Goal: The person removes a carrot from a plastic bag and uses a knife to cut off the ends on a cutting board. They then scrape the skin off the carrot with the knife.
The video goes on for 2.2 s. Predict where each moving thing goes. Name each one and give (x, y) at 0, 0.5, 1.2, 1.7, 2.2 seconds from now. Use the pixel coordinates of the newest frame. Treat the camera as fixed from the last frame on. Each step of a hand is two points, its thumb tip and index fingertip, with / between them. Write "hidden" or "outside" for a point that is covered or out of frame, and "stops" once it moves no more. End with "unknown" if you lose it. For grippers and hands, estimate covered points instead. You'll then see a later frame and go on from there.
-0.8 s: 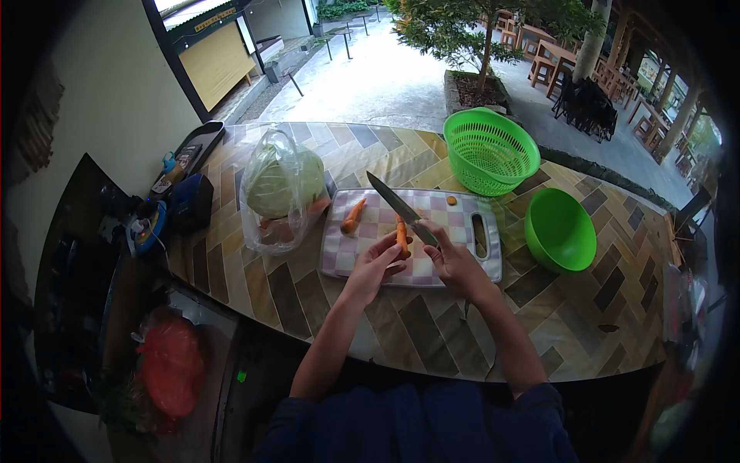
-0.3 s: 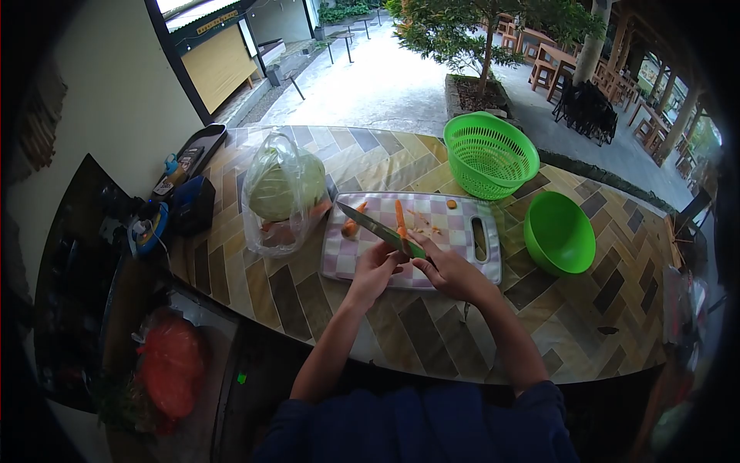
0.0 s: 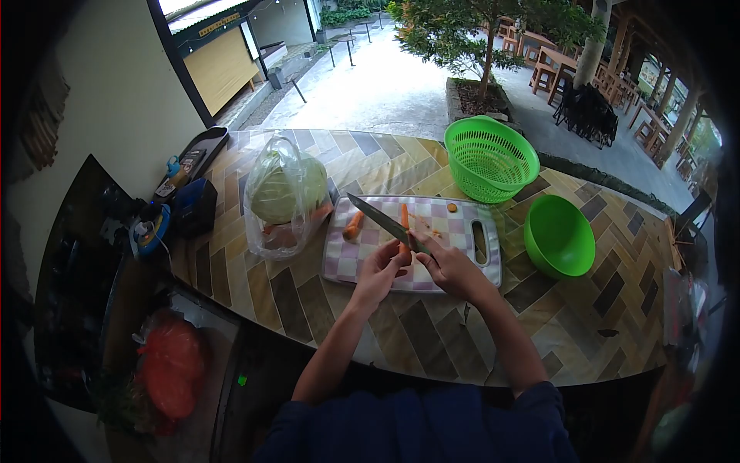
large kitchen knife: (391, 226) (421, 209) (380, 246) (401, 222) (392, 237)
left hand: (402, 253)/(407, 242) (388, 240)/(401, 239) stops
right hand: (419, 258)/(415, 230) (436, 238)/(438, 218) (419, 278)/(412, 239) (426, 261)/(421, 225) (423, 267)/(420, 230)

